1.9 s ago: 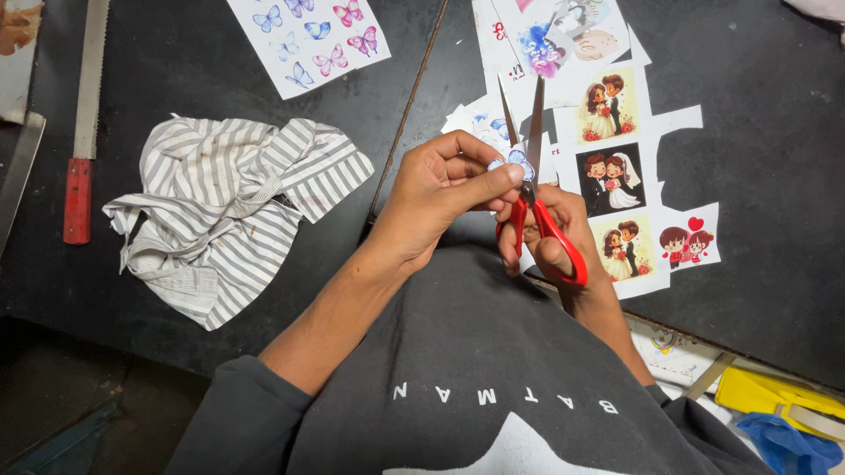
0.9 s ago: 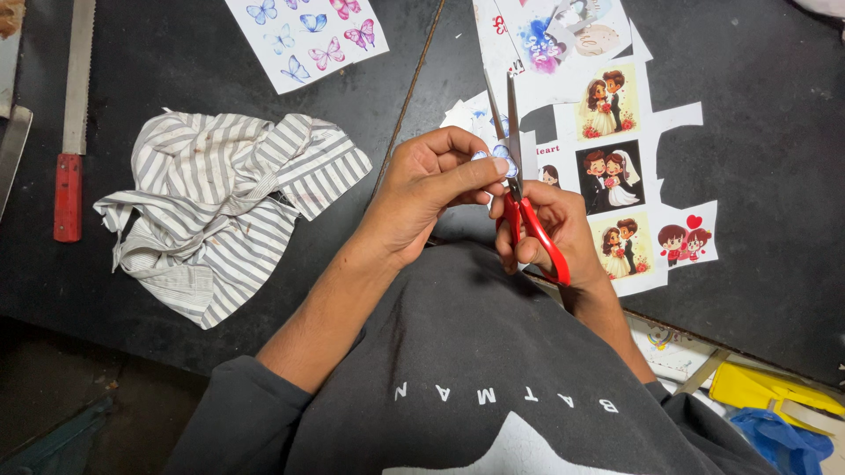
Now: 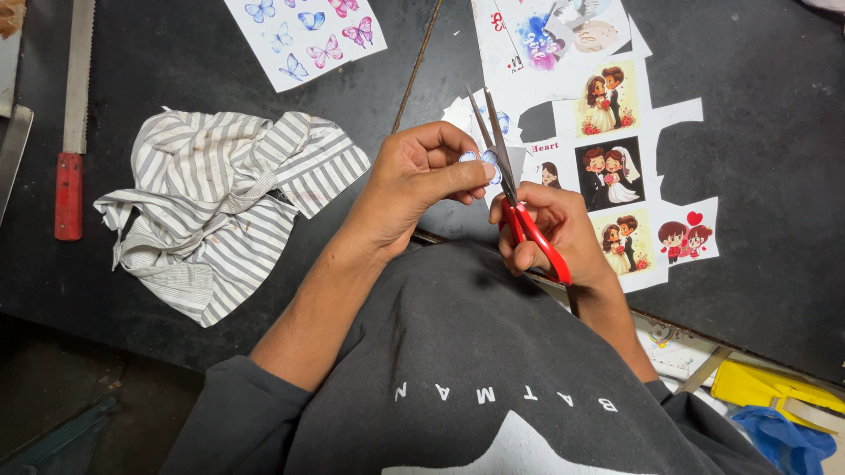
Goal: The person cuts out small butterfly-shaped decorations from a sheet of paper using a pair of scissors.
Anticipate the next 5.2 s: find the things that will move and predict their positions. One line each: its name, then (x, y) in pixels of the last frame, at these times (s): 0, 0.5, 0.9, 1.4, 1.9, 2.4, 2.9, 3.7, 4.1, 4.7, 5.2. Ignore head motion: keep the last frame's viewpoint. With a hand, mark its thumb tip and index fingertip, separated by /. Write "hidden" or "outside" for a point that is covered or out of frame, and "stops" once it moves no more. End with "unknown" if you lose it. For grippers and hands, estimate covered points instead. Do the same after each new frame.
red-handled scissors: (511, 197) (511, 199) (511, 199) (510, 202) (508, 202) (511, 198) (507, 200) (538, 171) (619, 142) (671, 151) (695, 157)
pale blue butterfly cutout: (483, 165) (479, 167) (474, 165) (467, 158) (461, 152) (454, 141) (449, 128) (433, 137) (468, 132) (598, 113) hidden
white paper scrap with butterfly-shaped hole: (512, 162) (511, 165) (507, 168) hidden hidden hidden (455, 185) stops
left hand: (481, 169)/(479, 159) (481, 170)/(479, 158) (477, 170)/(478, 152) (474, 164)/(480, 152) (471, 160)/(476, 148) (462, 147)/(468, 129) (452, 133)/(453, 113) (437, 134)/(449, 121) (478, 143)/(481, 121) (602, 129)/(591, 132) outside
right hand: (524, 262)/(499, 223) (525, 263)/(500, 223) (525, 265)/(500, 223) (522, 266)/(500, 225) (515, 268)/(499, 226) (526, 253)/(499, 222) (521, 257)/(495, 225) (544, 213)/(515, 197) (600, 153)/(581, 154) (655, 162)/(631, 166) (681, 161)/(653, 168)

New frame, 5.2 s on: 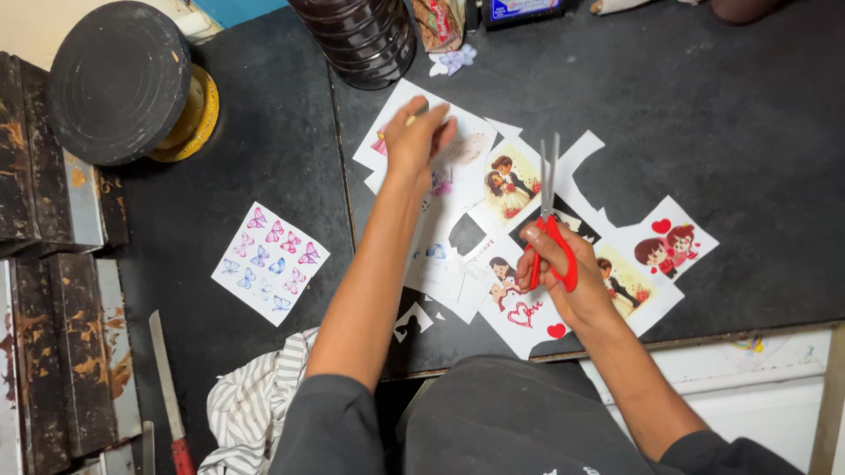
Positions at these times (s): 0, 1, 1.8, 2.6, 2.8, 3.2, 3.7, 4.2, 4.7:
red-handled scissors: (547, 218) (494, 226) (481, 220) (480, 223) (471, 232) (471, 244) (435, 278) (412, 313) (414, 310)
paper square with blue butterfly: (434, 253) (434, 253) (434, 253) (434, 250) (431, 250) (397, 258) (382, 278) (370, 283) (408, 280)
white paper scrap with butterfly-shaped hole: (413, 319) (396, 304) (328, 267) stops
left hand: (444, 107)/(426, 100) (401, 308)/(381, 291) (389, 259)/(379, 234) (430, 268)/(415, 241) (429, 266)/(411, 245) (382, 269)/(368, 251) (355, 299)/(344, 284) (349, 317)/(324, 289) (384, 314)/(375, 298)
right hand: (533, 230)/(527, 239) (486, 239)/(477, 245) (473, 232)/(470, 239) (469, 236)/(468, 243) (460, 249)/(461, 253) (458, 262)/(463, 269) (427, 306)/(429, 300) (410, 347)/(410, 328) (417, 346)/(406, 320)

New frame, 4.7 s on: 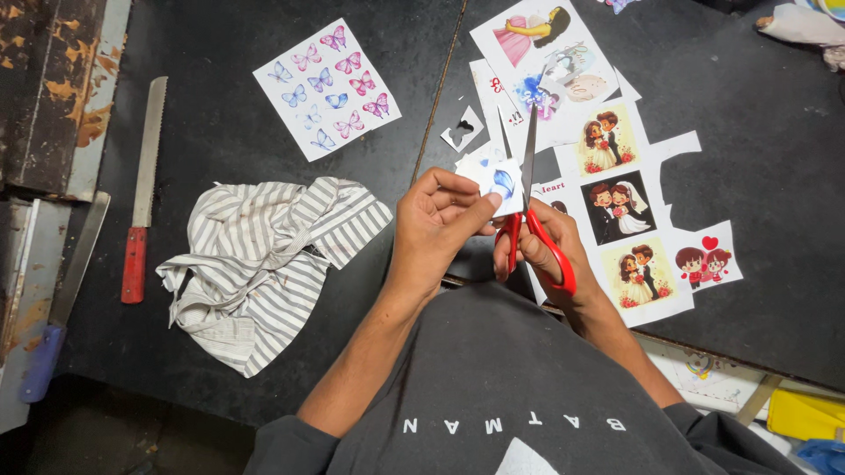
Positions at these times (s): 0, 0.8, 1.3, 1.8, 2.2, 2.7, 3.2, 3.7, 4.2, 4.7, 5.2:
paper square with blue butterfly: (499, 185) (511, 165) (511, 165) (516, 167) (522, 168) (525, 171) (517, 172) (516, 174) (519, 175) (518, 175) (515, 181)
left hand: (491, 199)/(479, 182) (497, 189)/(487, 154) (500, 190)/(496, 150) (505, 194)/(503, 154) (508, 194)/(505, 154) (510, 197)/(498, 161) (507, 195)/(490, 169) (505, 196)/(486, 173) stops
right hand: (527, 240)/(494, 218) (522, 270)/(498, 241) (525, 274)/(501, 249) (547, 276)/(501, 243) (545, 280)/(504, 243) (557, 274)/(502, 243) (546, 274)/(499, 239) (542, 271)/(503, 241) (536, 267)/(503, 242) (531, 271)/(508, 247) (546, 267)/(507, 245)

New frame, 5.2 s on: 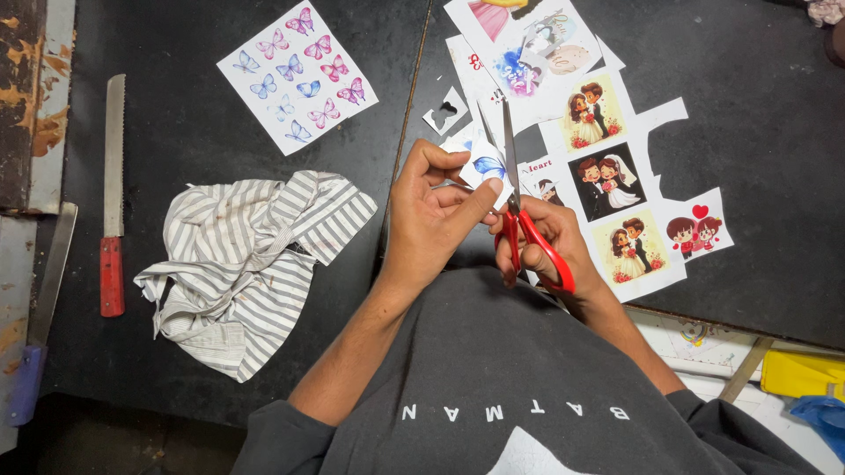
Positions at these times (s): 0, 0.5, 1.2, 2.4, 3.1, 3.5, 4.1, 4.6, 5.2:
red-handled scissors: (514, 206) (511, 210) (503, 208) (504, 208) (510, 209) (507, 210) (505, 212) (506, 224) (525, 224)
paper square with blue butterfly: (487, 169) (470, 161) (472, 155) (477, 156) (484, 170) (481, 169) (477, 171) (464, 162) (433, 162)
left hand: (490, 183)/(467, 162) (470, 171)/(453, 158) (471, 165)/(444, 169) (475, 169)/(453, 133) (485, 181)/(466, 139) (482, 181)/(464, 139) (477, 180)/(462, 137) (465, 171)/(449, 125) (432, 174)/(414, 125)
right hand: (533, 252)/(494, 230) (543, 256)/(491, 235) (529, 264)/(481, 232) (501, 261)/(485, 226) (516, 266)/(490, 230) (513, 267)/(489, 230) (506, 267)/(487, 233) (534, 278)/(488, 242) (554, 277)/(507, 230)

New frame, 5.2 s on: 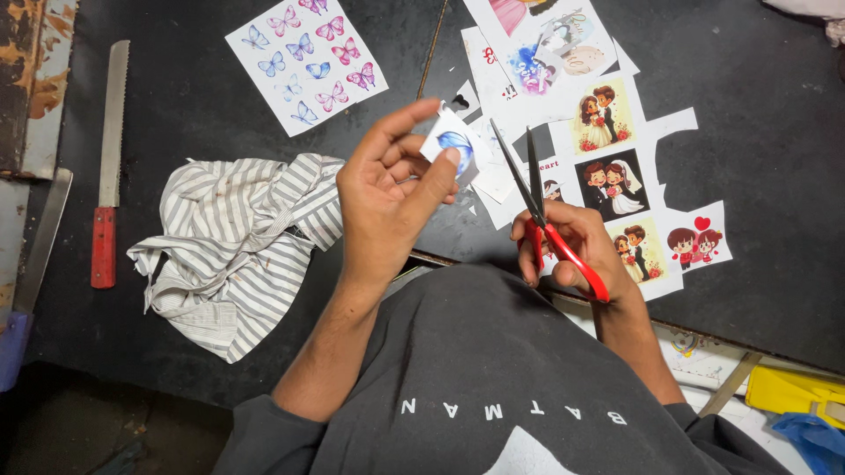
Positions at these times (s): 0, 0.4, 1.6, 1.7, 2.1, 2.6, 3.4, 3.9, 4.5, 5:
red-handled scissors: (539, 218) (514, 217) (518, 214) (518, 215) (519, 220) (520, 217) (589, 163) (591, 168) (598, 157) (592, 170)
paper square with blue butterfly: (454, 146) (483, 164) (492, 177) (492, 178) (486, 167) (488, 169) (497, 192) stops
left hand: (453, 158)/(437, 106) (481, 177)/(471, 141) (489, 185)/(481, 157) (489, 185)/(481, 157) (482, 177)/(470, 149) (483, 180)/(467, 154) (497, 188)/(494, 160) (497, 191)/(494, 163) stops
right hand: (567, 273)/(518, 222) (548, 272)/(491, 223) (549, 272)/(497, 237) (548, 271)/(498, 237) (555, 274)/(493, 237) (539, 277)/(493, 235) (520, 198)/(551, 163) (522, 200)/(554, 167) stops

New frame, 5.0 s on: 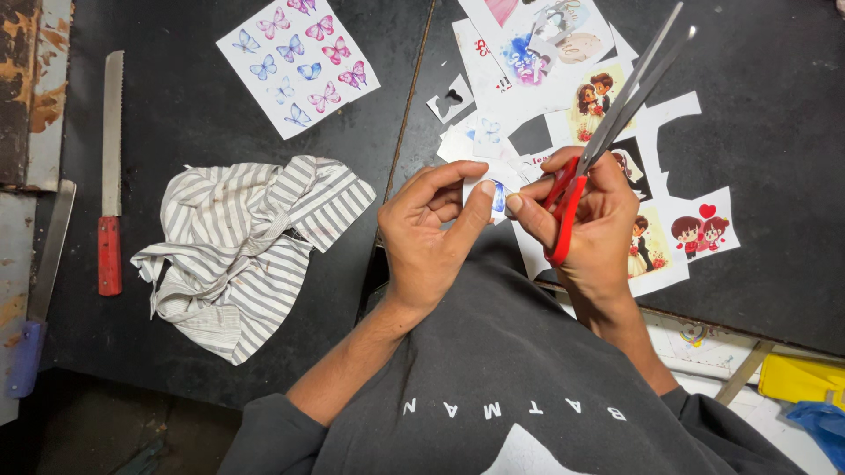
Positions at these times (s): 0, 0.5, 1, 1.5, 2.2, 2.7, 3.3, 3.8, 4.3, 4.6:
red-handled scissors: (582, 165) (555, 177) (513, 208) (509, 209) (515, 216) stops
paper square with blue butterfly: (491, 195) (452, 171) (477, 183) (482, 189) (487, 191) (483, 194) stops
left hand: (485, 192)/(482, 167) (450, 169)/(432, 120) (470, 181)/(464, 148) (476, 186)/(469, 147) (483, 190)/(478, 147) (479, 193)/(478, 147) (483, 193)/(475, 156) (480, 197)/(476, 165) stops
right hand: (516, 201)/(548, 166) (522, 221)/(529, 190) (514, 266)/(488, 214) (515, 271)/(482, 219) (559, 271)/(479, 225) (546, 281)/(485, 230) (566, 289)/(490, 241) (569, 295)/(493, 245) (550, 293)/(492, 232) (561, 291)/(492, 228)

